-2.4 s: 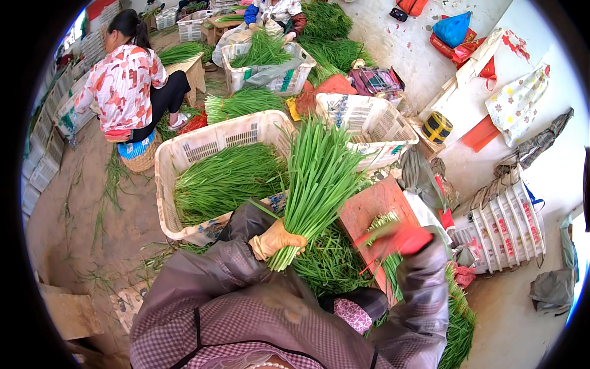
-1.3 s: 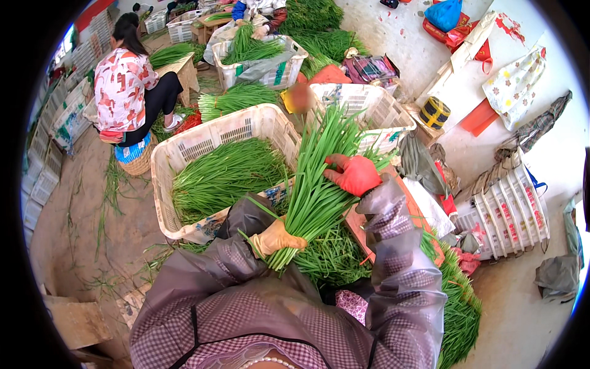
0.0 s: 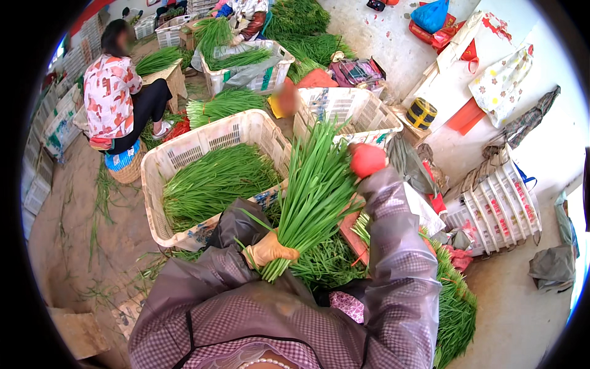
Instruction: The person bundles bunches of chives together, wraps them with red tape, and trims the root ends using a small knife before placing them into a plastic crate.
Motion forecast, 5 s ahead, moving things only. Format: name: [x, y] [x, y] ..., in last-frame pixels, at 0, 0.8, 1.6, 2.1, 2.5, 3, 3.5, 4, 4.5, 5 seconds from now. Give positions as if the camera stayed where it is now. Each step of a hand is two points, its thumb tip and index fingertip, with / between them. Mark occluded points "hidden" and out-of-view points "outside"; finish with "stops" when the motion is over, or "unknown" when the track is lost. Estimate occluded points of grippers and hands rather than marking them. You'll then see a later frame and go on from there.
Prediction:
large bunch of chives: [313, 194] [324, 158] [414, 145] [391, 159] [385, 180] [428, 218] [443, 234] [442, 234] [443, 246] [436, 242]
left hand: [301, 255]/[305, 240] [314, 201]/[321, 186] [384, 204]/[391, 151] [376, 190]/[382, 181] [382, 197]/[392, 186] [414, 224]/[421, 180] [364, 232]/[365, 219] [367, 226]/[368, 220] [315, 240]/[320, 230] [357, 249]/[352, 255]
right hand: [357, 152]/[351, 147] [308, 219]/[322, 183] [380, 174]/[395, 157] [371, 175]/[372, 166] [389, 178]/[376, 171] [422, 212]/[421, 195] [448, 231]/[453, 213] [442, 232]/[448, 214] [454, 245]/[458, 230] [449, 243]/[450, 228]

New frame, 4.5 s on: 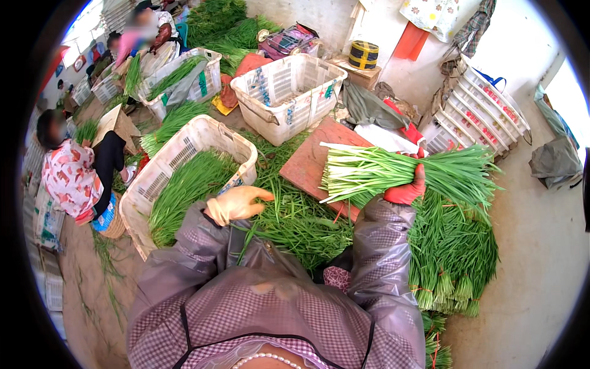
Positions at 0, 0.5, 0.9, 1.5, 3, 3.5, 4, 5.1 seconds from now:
large bunch of chives: [410, 173] [401, 171] [430, 184] [406, 178] [396, 173] [393, 177] [295, 175] [345, 148]
left hand: [270, 213]/[275, 201] [306, 206]/[309, 214] [240, 212]/[241, 204] [322, 203]/[322, 208] [300, 200]/[309, 183] [266, 181]/[259, 157] [302, 188]/[313, 187] [302, 226]/[303, 216]
right hand: [420, 167]/[422, 150] [415, 167]/[412, 151] [449, 182]/[444, 166] [418, 185]/[415, 155] [408, 178]/[399, 149] [402, 178]/[392, 152] [288, 173]/[293, 160] [334, 155]/[335, 149]

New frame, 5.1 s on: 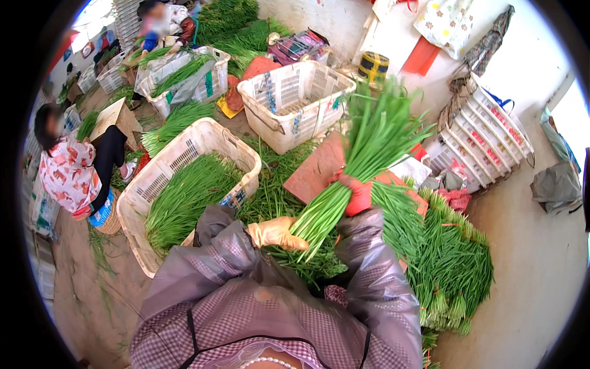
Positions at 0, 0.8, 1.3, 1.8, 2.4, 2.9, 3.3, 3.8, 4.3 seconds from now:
large bunch of chives: [355, 171] [420, 204] [424, 228] [433, 223] [384, 204] [387, 199] [388, 204] stops
left hand: [306, 247]/[307, 236] [353, 188]/[351, 191] [345, 212]/[344, 210] [352, 184]/[349, 179] [357, 159]/[352, 147] [353, 212]/[369, 174] [349, 206]/[361, 175] [352, 203]/[361, 177] [353, 198]/[360, 183]
right hand: [343, 178]/[345, 171] [435, 203]/[432, 199] [439, 227]/[437, 221] [449, 224]/[447, 217] [391, 196]/[389, 192] [389, 199]/[383, 189] [389, 206]/[386, 204] [338, 219]/[334, 217] [347, 199]/[338, 201]

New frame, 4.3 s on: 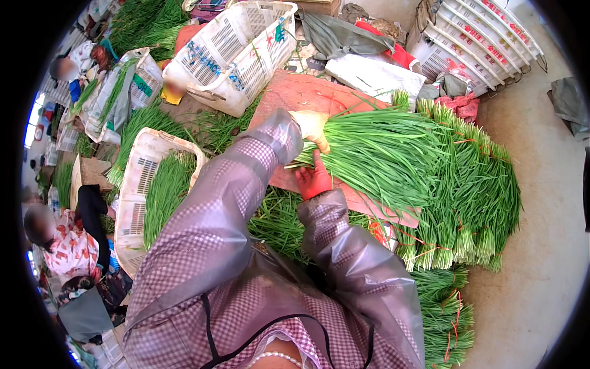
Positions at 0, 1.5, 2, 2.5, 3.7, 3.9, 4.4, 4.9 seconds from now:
large bunch of chives: [373, 150] [374, 148] [373, 144] [374, 150] [376, 140] [382, 142] [372, 136] [370, 144]
small handful of chives: hidden [352, 178] [352, 182] [360, 187] [297, 102] [309, 96] [296, 101] [296, 101]
thin red tying strip: [319, 203] [319, 203] [319, 203] [319, 203] [319, 203] [319, 203] [319, 203] [322, 180]
left hand: [322, 151]/[328, 124] [324, 151]/[329, 127] [322, 153]/[327, 123] [316, 170]/[324, 121] [310, 168]/[311, 154] [316, 168]/[318, 155] [322, 157]/[323, 134] [317, 163]/[320, 124]
right hand: [316, 153]/[308, 156] [320, 159]/[312, 157] [319, 170]/[314, 165] [333, 179]/[328, 179] [275, 116]/[271, 119] [275, 123]/[271, 127] [321, 141]/[316, 140] [317, 192]/[316, 189]

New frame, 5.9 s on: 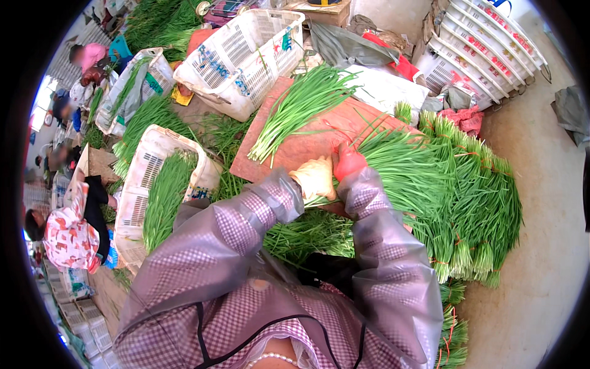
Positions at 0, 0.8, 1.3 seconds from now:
left hand: [331, 197]/[326, 166] [333, 147]/[332, 144] [335, 147]/[336, 146]

